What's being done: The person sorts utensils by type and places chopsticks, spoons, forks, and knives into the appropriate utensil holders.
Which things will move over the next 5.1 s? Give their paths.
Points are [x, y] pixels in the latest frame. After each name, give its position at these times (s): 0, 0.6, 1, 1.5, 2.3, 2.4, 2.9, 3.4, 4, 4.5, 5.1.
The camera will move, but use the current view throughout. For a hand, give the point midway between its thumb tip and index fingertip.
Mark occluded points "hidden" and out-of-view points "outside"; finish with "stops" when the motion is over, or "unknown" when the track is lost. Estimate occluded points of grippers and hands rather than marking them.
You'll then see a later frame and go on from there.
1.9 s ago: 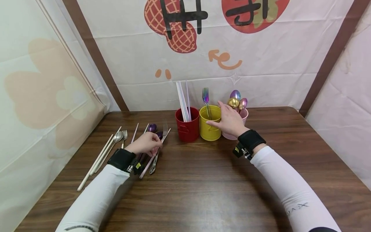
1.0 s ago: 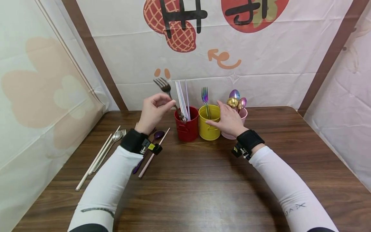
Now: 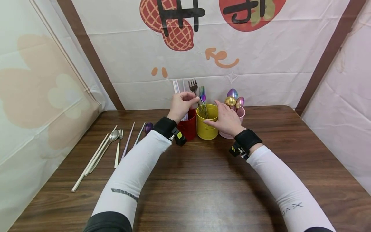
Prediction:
ornate silver fork: [199, 102] [205, 110] [200, 107] stops
pink chopstick: [152, 152] [152, 152] [152, 152] [152, 152] [152, 152] [152, 152] [154, 153] [153, 132] [134, 88] [153, 94] [170, 108]
left hand: [191, 99] [195, 111] [192, 111] [170, 110] [149, 144] [149, 148] [149, 149] [147, 129] [130, 90] [148, 96] [164, 108]

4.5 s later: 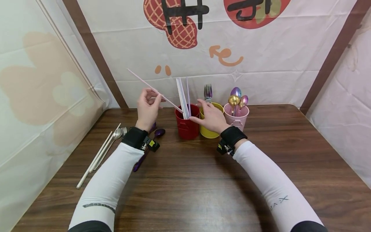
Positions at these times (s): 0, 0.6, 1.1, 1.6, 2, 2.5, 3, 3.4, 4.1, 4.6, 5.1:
pink chopstick: [157, 92] [173, 106] [175, 108] hidden hidden hidden hidden hidden hidden hidden hidden
dark purple spoon: [147, 151] [147, 151] [147, 151] [147, 151] [147, 151] [147, 151] [147, 148] [150, 138] [172, 103] [204, 88] [222, 90]
left hand: [152, 94] [167, 106] [168, 111] [154, 114] [145, 118] [145, 139] [144, 144] [146, 134] [165, 102] [197, 88] [214, 88]

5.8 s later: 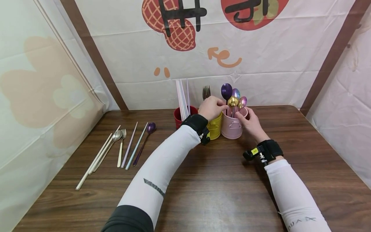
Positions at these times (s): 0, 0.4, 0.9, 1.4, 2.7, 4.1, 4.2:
purple spoon: [143, 144] [143, 144] [143, 144] [143, 144] [143, 141] [154, 104] [159, 101]
left hand: [220, 107] [216, 109] [191, 112] [150, 117] [137, 142] [148, 104] [153, 101]

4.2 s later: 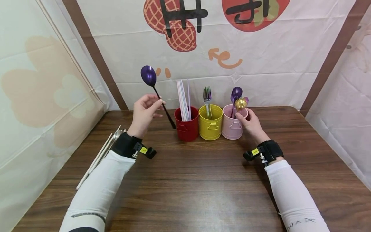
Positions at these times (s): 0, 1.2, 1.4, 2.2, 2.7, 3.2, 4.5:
purple spoon: [161, 101] [224, 87] [227, 97] [226, 112] [228, 109] stops
left hand: [155, 100] [216, 86] [219, 94] [217, 111] [199, 125] [146, 123] [133, 139]

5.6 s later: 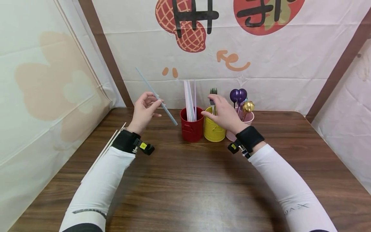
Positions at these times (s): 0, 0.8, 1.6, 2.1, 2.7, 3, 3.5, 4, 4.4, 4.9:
light blue chopstick: [158, 97] [173, 89] hidden hidden hidden hidden hidden hidden hidden hidden
lavender chopstick: [141, 140] [141, 140] [141, 140] [141, 140] [141, 140] [141, 140] [136, 143] [138, 143] [142, 129] [148, 107]
left hand: [152, 100] [164, 91] [175, 111] [166, 108] [134, 115] [126, 124] [130, 140] [131, 141] [134, 131] [141, 106]
right hand: [198, 105] [187, 115] stops

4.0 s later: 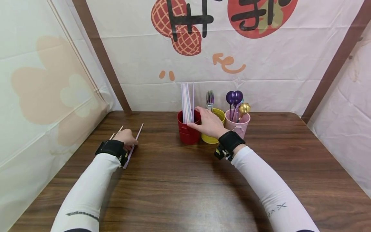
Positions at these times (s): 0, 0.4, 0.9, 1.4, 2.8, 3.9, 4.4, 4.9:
lavender chopstick: [134, 146] [138, 131] [143, 109] [155, 90] hidden hidden hidden hidden
cream-handled fork: [120, 145] [120, 145] [120, 145] [120, 145] [120, 145] [120, 145] [128, 149] [135, 149]
left hand: [128, 144] [130, 134] [137, 109] [151, 93] [171, 114] [124, 137] [117, 147] [121, 143]
right hand: [184, 116] [184, 116] [184, 116] [184, 116] [184, 116] [185, 117] [198, 114] [205, 114]

